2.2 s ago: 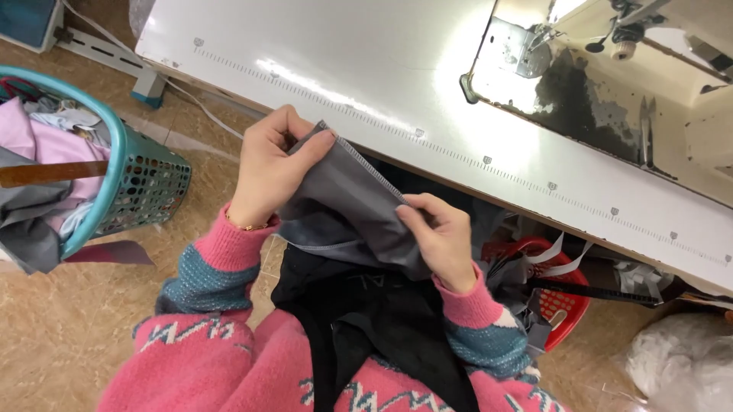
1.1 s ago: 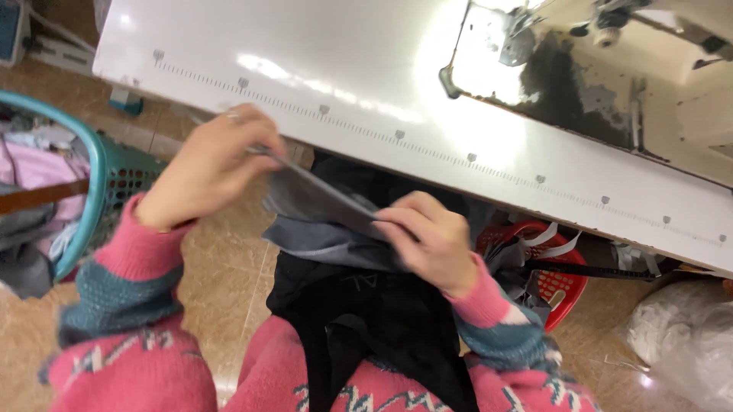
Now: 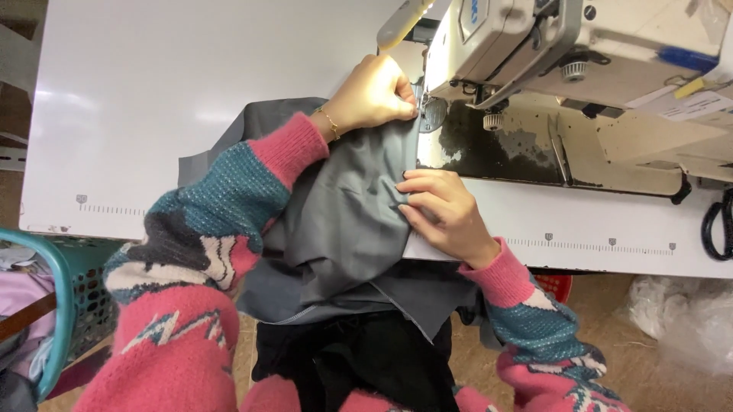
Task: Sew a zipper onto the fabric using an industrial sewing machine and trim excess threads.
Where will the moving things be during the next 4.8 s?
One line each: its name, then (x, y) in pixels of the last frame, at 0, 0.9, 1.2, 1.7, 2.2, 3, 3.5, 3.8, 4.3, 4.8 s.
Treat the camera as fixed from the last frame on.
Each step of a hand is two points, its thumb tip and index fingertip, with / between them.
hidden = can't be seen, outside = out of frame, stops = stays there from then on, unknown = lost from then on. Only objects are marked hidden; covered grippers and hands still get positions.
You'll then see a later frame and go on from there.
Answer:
gray striped fabric panel: (338, 200) (343, 205) (342, 211) (328, 227) (269, 268) (206, 283) (258, 224) (326, 218) (327, 208) (286, 221)
left hand: (408, 112)/(408, 114) (409, 95)/(411, 99) (406, 85)/(404, 90) (323, 246)/(296, 180) (247, 161)/(235, 161) (247, 310)/(264, 307) (371, 408)/(391, 365) (419, 72)/(403, 49) (421, 62)/(413, 46) (303, 160)/(282, 104)
right hand: (400, 206)/(408, 208) (406, 194)/(409, 198) (405, 186)/(404, 184) (394, 255)/(373, 261) outside (318, 290)/(310, 282) (387, 356)/(376, 338) (390, 335)/(376, 323) (394, 310)/(382, 304) (401, 305)/(384, 302)

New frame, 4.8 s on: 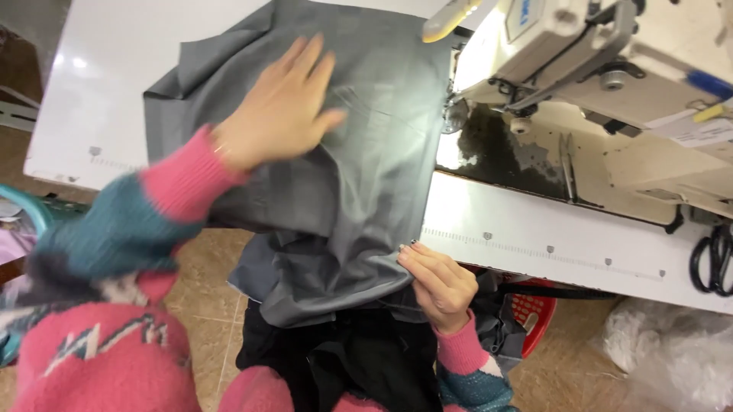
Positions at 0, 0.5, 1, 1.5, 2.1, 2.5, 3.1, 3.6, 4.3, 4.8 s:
gray striped fabric panel: (326, 160) (307, 152) (342, 157) (353, 167) stops
white zipper tape: hidden hidden hidden hidden hidden (505, 268) (588, 364) (463, 315) (556, 326) (602, 339)
left hand: (340, 115)/(329, 59) (249, 153)/(210, 95) (269, 116)/(252, 46) (334, 167)/(342, 140) (492, 359)/(491, 353) (478, 344)/(474, 338) (555, 391)/(523, 391) (392, 312)/(371, 304) (522, 338)/(509, 340) (554, 336)/(544, 345)
right hand: (418, 260)/(402, 256) (421, 257)/(403, 257) (400, 380)/(376, 373) (507, 283)/(506, 272) (496, 274)/(495, 265) (481, 262)/(487, 258) (644, 351)/(655, 357) (547, 340)/(554, 343) (540, 354)/(538, 351) (674, 342)/(595, 312)

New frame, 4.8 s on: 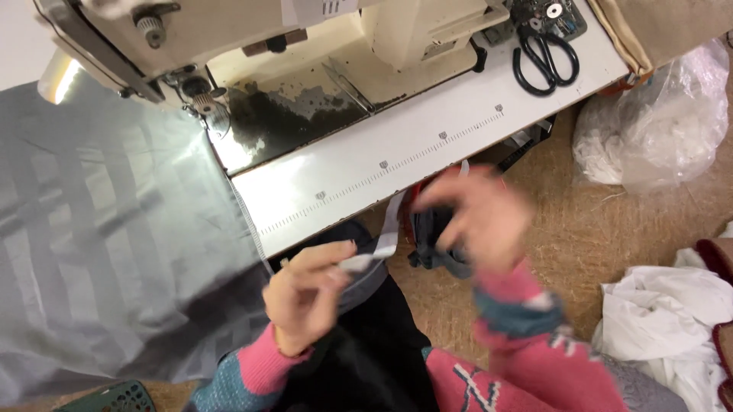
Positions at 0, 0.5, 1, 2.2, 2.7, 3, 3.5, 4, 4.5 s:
white zipper tape: (386, 238) (350, 242) (348, 242) (319, 272) (316, 270) (318, 259) (305, 266) (304, 273) (308, 272)
small metal zipper slider: hidden hidden hidden (299, 266) (315, 258) (309, 259) (297, 265) (298, 273) (301, 276)
left hand: (338, 270)/(336, 284) (318, 254)/(304, 260) (323, 255)/(316, 257) (311, 268)/(311, 254) (315, 266)/(297, 241) (298, 264)/(286, 251) (289, 265)/(289, 248) (285, 272)/(291, 254) (288, 277)/(294, 262)
right hand: (474, 185)/(421, 202) outside/(534, 8) outside (305, 264)/(307, 274) (315, 258)/(326, 243) (313, 257)/(317, 253) (304, 263)/(311, 264) (307, 272)/(318, 272) (309, 271)/(318, 274)

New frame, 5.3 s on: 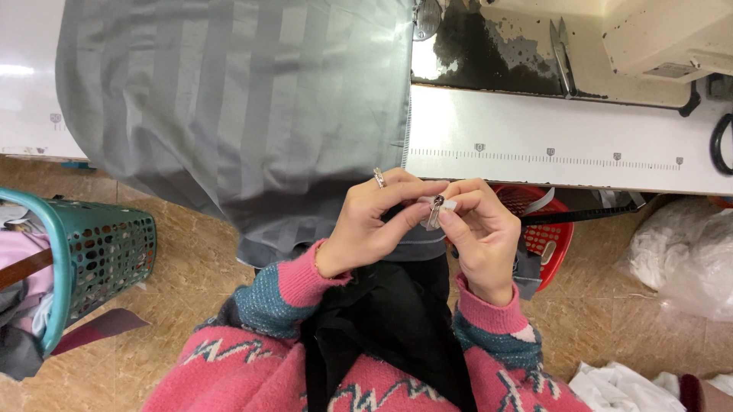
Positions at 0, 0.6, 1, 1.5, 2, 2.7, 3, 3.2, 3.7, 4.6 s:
gray striped fabric panel: (243, 94) (243, 94) (243, 94) (243, 94) (243, 94) (225, 85) (219, 84) (214, 78) (212, 55) (240, 41)
white zipper tape: (436, 214) (434, 219) (444, 193) (443, 205) (400, 188) (472, 217) (490, 194) (457, 162) (398, 175) (453, 158)
left hand: (429, 204)/(441, 184) (428, 205)/(438, 199) (422, 192)/(449, 177) (417, 200)/(453, 189) (364, 159)/(372, 162) (387, 170)/(405, 143) (318, 147)/(340, 123) (308, 136)/(335, 137) (357, 188)/(374, 180) (394, 152)/(416, 140)
right hand: (439, 208)/(443, 213) (434, 205)/(439, 209) (433, 190)/(437, 193) (431, 205)/(426, 214) (432, 209)/(430, 218) (491, 217)/(478, 199) (469, 170)/(481, 160) (449, 143)/(449, 140) (372, 137)/(366, 142) (442, 119)/(432, 116)

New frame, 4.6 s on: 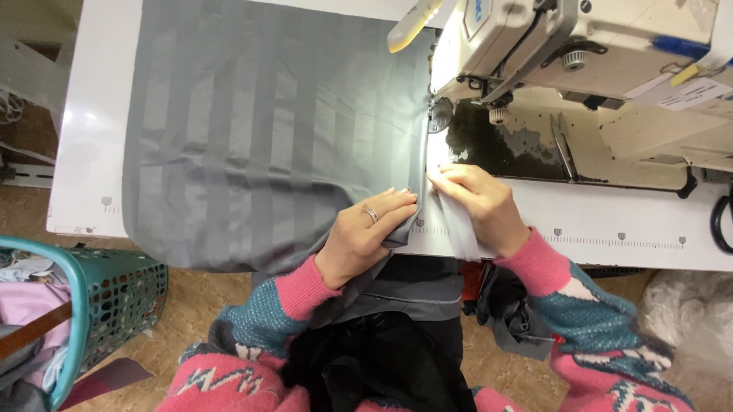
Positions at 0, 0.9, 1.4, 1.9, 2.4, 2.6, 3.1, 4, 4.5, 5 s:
gray striped fabric panel: (275, 137) (287, 139) (273, 137) (271, 111) (260, 105) (268, 113) (261, 139) (256, 141) (256, 138) (264, 133)
white zipper tape: (454, 217) (444, 207) (422, 239) (422, 211) (434, 207) (434, 213) (436, 209) (395, 268) (432, 203) (441, 215)
left hand: (400, 215)/(419, 205) (393, 213)/(420, 201) (416, 201)/(426, 195) (412, 156)/(414, 152) (365, 191)/(318, 131) (287, 184)/(230, 135) (408, 261)/(412, 219) (305, 192)/(320, 190) (282, 186)/(296, 180) (299, 196)/(318, 200)
right hand: (442, 183)/(434, 179) (430, 152)/(438, 158) (419, 225)/(417, 219) (416, 194)/(418, 184) (420, 188)/(423, 169) (431, 180)/(419, 172) (454, 173)/(445, 199) (355, 373)/(351, 375) (419, 231)/(450, 248) (426, 229)/(443, 206)

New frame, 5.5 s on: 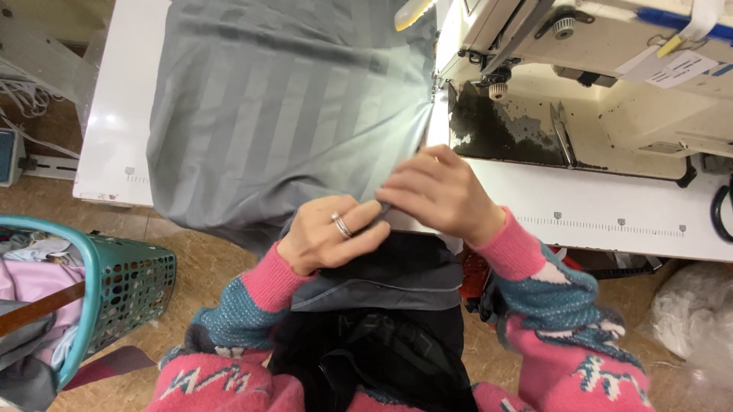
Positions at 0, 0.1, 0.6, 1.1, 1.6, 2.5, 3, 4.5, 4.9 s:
gray striped fabric panel: (292, 114) (292, 116) (291, 129) (289, 125) (287, 99) (280, 94) (307, 135) (276, 133) (288, 133)
white zipper tape: (439, 137) (436, 149) (435, 173) (431, 172) (416, 217) (429, 201) (429, 198) (427, 225) (422, 160)
left hand: (376, 229)/(384, 229) (385, 226)/(399, 214) (415, 224)/(423, 219) (414, 217)/(417, 216) (412, 173)/(411, 171) (403, 176)/(388, 125) (293, 82)/(278, 26) (341, 208)/(355, 207) (400, 200)/(404, 177)
right hand: (382, 196)/(382, 194) (392, 210)/(396, 207) (428, 242)/(426, 230) (418, 237)/(417, 232) (419, 198)/(420, 198) (435, 112)/(438, 115) (437, 189)/(435, 168) (356, 188)/(355, 172) (397, 220)/(389, 218)

